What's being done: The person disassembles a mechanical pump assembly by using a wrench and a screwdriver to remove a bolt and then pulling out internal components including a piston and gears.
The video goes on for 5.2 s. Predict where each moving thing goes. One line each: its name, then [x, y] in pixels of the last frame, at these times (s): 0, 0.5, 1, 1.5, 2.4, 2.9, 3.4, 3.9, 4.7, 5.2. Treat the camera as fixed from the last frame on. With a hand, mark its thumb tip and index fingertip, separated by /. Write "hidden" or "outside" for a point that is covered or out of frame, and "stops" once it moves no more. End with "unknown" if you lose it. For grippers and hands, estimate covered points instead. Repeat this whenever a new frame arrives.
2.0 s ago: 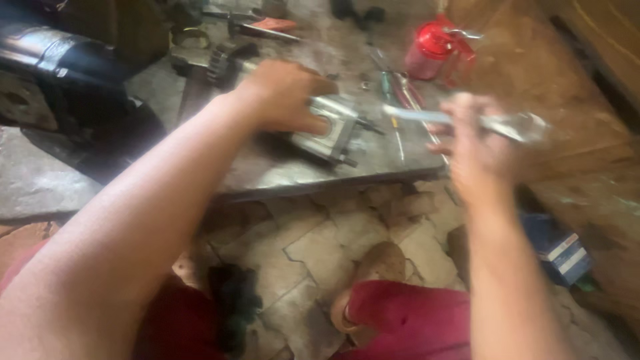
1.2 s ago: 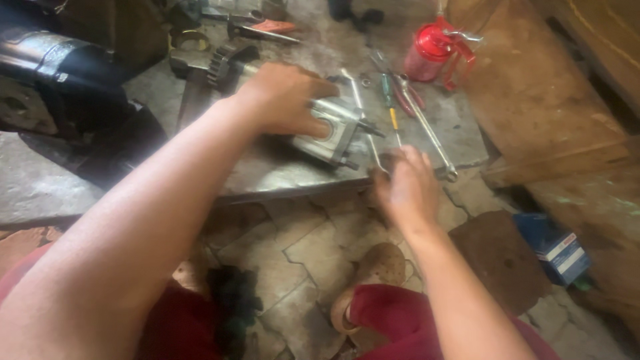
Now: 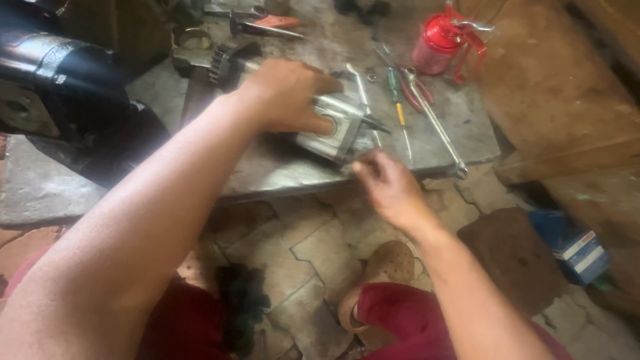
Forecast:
gear pump body with black flange: [278, 97] [278, 96] [278, 101] [284, 106] [257, 106] [257, 102] [271, 105] stops
long dark bolt: [350, 163] [350, 162] [324, 183] [324, 181] [324, 187] [324, 188] [331, 195] [330, 197] [334, 198] [328, 198]
gray pump end cover: [350, 139] [350, 139] [335, 161] stops
aluminum pump housing section: [331, 126] [331, 126] [318, 143] [311, 146] stops
left hand: [327, 129]/[335, 88] [327, 130]/[337, 86] [307, 146]/[331, 105] [293, 124]/[315, 83] [230, 166]/[235, 111] [236, 120]/[212, 54] [252, 91]/[220, 59] [255, 97]/[216, 55] [256, 96]/[219, 60] [256, 98]/[223, 60]
right hand: [354, 169]/[359, 170] [350, 162]/[356, 154] [334, 179]/[323, 199] [335, 184]/[329, 198] [328, 191]/[336, 192] [327, 196]/[335, 192] [328, 197]/[341, 194] [329, 207]/[341, 200] [333, 207]/[347, 200] [341, 201]/[332, 210]

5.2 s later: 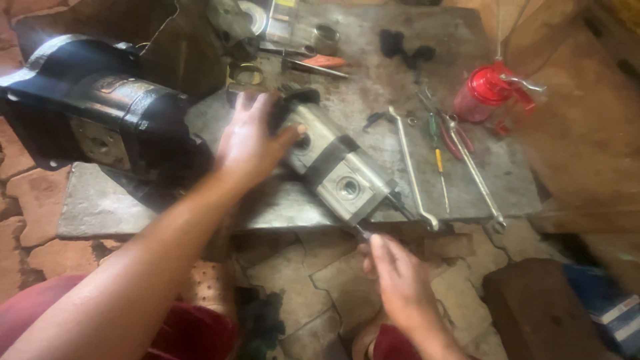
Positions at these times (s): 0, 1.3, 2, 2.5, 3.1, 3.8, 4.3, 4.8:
long dark bolt: [363, 234] [386, 257] [456, 177] [444, 164] stops
long dark bolt: [402, 208] [402, 208] [402, 208] [397, 197] [424, 223] [442, 247] [484, 183] [435, 157]
right hand: [376, 239]/[365, 245] [431, 311]/[429, 296] [475, 209]/[484, 213] [408, 192]/[402, 199] [440, 248]/[450, 237] [470, 289]/[474, 279] [500, 250]/[500, 269] [447, 182]/[459, 177]

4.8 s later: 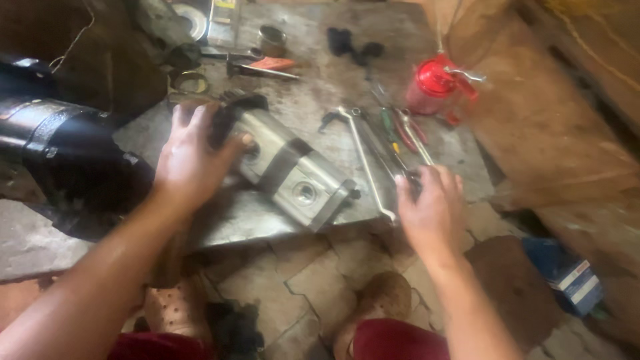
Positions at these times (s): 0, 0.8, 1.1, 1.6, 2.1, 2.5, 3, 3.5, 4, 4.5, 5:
right hand: [399, 180]/[410, 173] [352, 200]/[357, 184] [350, 201]/[361, 181] [352, 203]/[356, 181] [355, 196]/[358, 185] [356, 201]/[359, 183] [357, 206]/[359, 174] [353, 196]/[356, 188] [357, 201]/[358, 183] [351, 203]/[361, 180] [349, 202]/[356, 186]

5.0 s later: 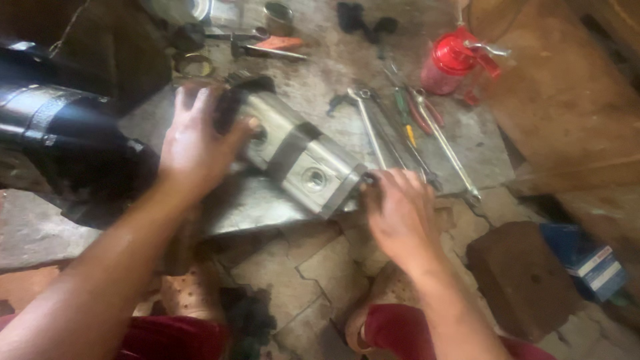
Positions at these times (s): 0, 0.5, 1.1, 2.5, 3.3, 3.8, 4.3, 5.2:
long dark bolt: [369, 179] [370, 178] [368, 179] [372, 183] [379, 193] [396, 202] [416, 225] [412, 144]
right hand: [364, 188]/[372, 172] [370, 191]/[376, 172] [368, 187]/[374, 168] [368, 193]/[379, 172] [379, 203]/[388, 185] [414, 223]/[424, 213] [445, 257]/[452, 238] [436, 177]/[453, 165]

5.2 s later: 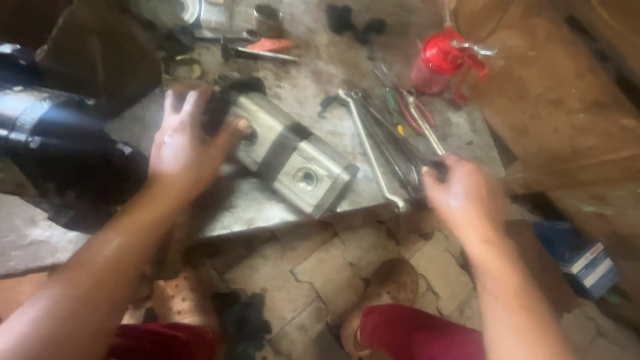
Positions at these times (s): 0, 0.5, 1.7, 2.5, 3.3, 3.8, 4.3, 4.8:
gear pump body with black flange: [267, 132] [265, 132] [267, 136] [267, 135] [269, 135] [266, 147] stops
gray pump end cover: [335, 192] [338, 189] [341, 194] [342, 198] [340, 216] [334, 232] [331, 235] [331, 229]
left hand: [244, 128]/[208, 90] [245, 129]/[208, 90] [246, 131]/[208, 92] [245, 132]/[210, 94] [247, 134]/[214, 95] [248, 143]/[221, 107] [251, 144]/[220, 102] [249, 138]/[217, 102]
right hand: [426, 173]/[442, 162] [319, 205]/[365, 150] [321, 210]/[355, 163] [318, 221]/[363, 171] [310, 236]/[358, 188] [309, 251]/[349, 209] [302, 257]/[355, 205] [302, 257]/[357, 200]

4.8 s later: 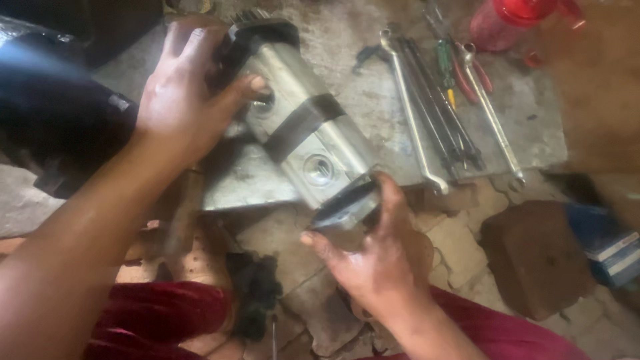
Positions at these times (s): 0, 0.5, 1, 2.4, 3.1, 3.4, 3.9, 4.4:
gear pump body with black flange: [284, 96] [278, 90] [280, 86] [274, 91] [271, 90] [276, 91] [273, 91] [275, 84]
gray pump end cover: [348, 210] [345, 209] [496, 145] [485, 107] stops
aluminum pump housing section: [327, 163] [327, 163] [327, 163] [314, 169] [314, 167] [333, 205] [379, 251] [539, 158]
left hand: [259, 86]/[220, 33] [254, 77]/[216, 20] [256, 78]/[218, 19] [251, 79]/[212, 22] [265, 93]/[208, 18] [255, 86]/[216, 23] [257, 84]/[213, 21] [253, 81]/[215, 17]
right hand: [311, 237]/[383, 177] [303, 232]/[379, 179] [504, 159]/[494, 128] [322, 197]/[376, 147] [304, 168]/[358, 133] [323, 203]/[374, 160] [380, 242]/[405, 201] [530, 158]/[551, 124]

